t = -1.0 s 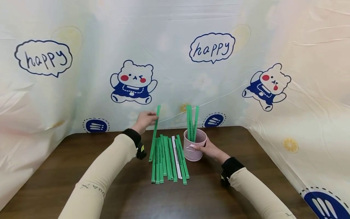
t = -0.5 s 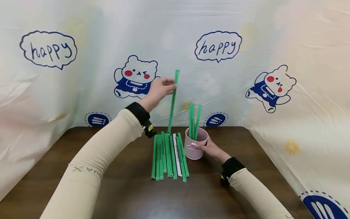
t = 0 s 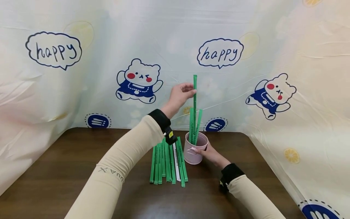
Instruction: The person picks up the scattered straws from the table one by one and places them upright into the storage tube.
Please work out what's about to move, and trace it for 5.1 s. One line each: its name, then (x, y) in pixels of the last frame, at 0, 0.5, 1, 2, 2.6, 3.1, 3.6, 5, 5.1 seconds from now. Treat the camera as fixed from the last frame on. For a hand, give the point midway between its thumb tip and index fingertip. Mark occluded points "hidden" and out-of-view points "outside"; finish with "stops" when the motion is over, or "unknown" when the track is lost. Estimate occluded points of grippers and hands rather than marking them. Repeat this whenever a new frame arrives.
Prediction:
green wrapped straw: (195, 108) (196, 126) (193, 130) hidden hidden hidden hidden hidden hidden
green wrapped straw: (153, 161) (153, 161) (153, 161) (153, 161) (153, 161) (153, 161) (145, 159) (160, 131) (165, 123)
left hand: (191, 89) (193, 114) (194, 122) (156, 105) (146, 135) (147, 145) (148, 146) (159, 114) (162, 106)

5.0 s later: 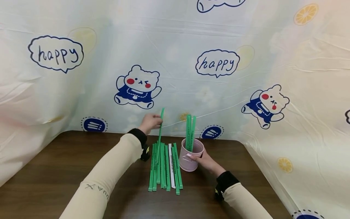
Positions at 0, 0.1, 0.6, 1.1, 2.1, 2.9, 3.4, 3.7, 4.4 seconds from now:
green wrapped straw: (160, 134) (165, 126) (187, 114) (195, 128) (190, 135) hidden hidden hidden hidden
left hand: (157, 119) (161, 111) (183, 96) (193, 119) (191, 130) (154, 107) (147, 144) (148, 151) (147, 149)

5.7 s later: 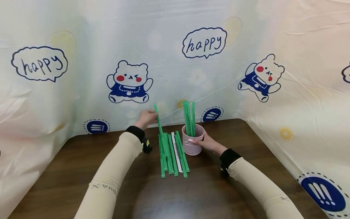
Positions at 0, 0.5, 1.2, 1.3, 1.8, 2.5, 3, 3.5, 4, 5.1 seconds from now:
green wrapped straw: (160, 127) (178, 97) (192, 122) (192, 121) (192, 121) hidden hidden hidden hidden hidden
green wrapped straw: (162, 156) (162, 156) (162, 156) (162, 156) (162, 156) (162, 156) (162, 156) (162, 156) (162, 156) (153, 156)
left hand: (152, 113) (170, 82) (187, 114) (187, 116) (187, 117) (158, 110) (152, 126) (152, 138) (153, 144) (153, 143)

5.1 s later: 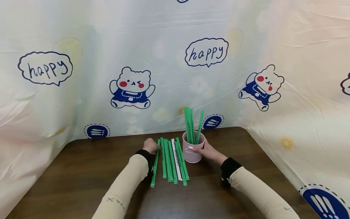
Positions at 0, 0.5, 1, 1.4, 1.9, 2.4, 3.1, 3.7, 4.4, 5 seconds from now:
green wrapped straw: (156, 163) (158, 136) (171, 105) (187, 111) (194, 124) (195, 126) hidden hidden hidden hidden
green wrapped straw: (164, 158) (164, 158) (164, 158) (164, 158) (164, 158) (164, 158) (164, 158) (164, 158) (164, 158) (158, 153)
left hand: (154, 148) (154, 118) (167, 90) (185, 94) (192, 114) (192, 122) (166, 107) (157, 136) (157, 145) (156, 147)

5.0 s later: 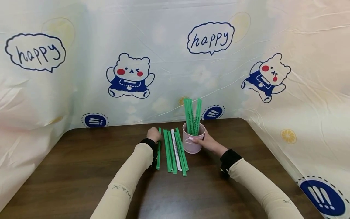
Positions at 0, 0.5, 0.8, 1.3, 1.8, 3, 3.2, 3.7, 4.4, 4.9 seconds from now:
green wrapped straw: (159, 148) (156, 142) (166, 118) (184, 88) (196, 109) hidden hidden hidden hidden hidden
left hand: (156, 139) (153, 130) (159, 103) (178, 79) (191, 99) (173, 95) (162, 96) (159, 124) (160, 139) (157, 138)

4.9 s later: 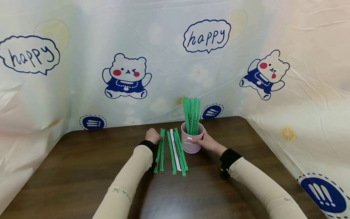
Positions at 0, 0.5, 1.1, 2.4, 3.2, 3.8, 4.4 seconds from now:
green wrapped straw: (159, 151) (159, 151) (160, 128) (186, 119) stops
left hand: (155, 139) (155, 138) (153, 115) (178, 115) (175, 108) (159, 97) (157, 134)

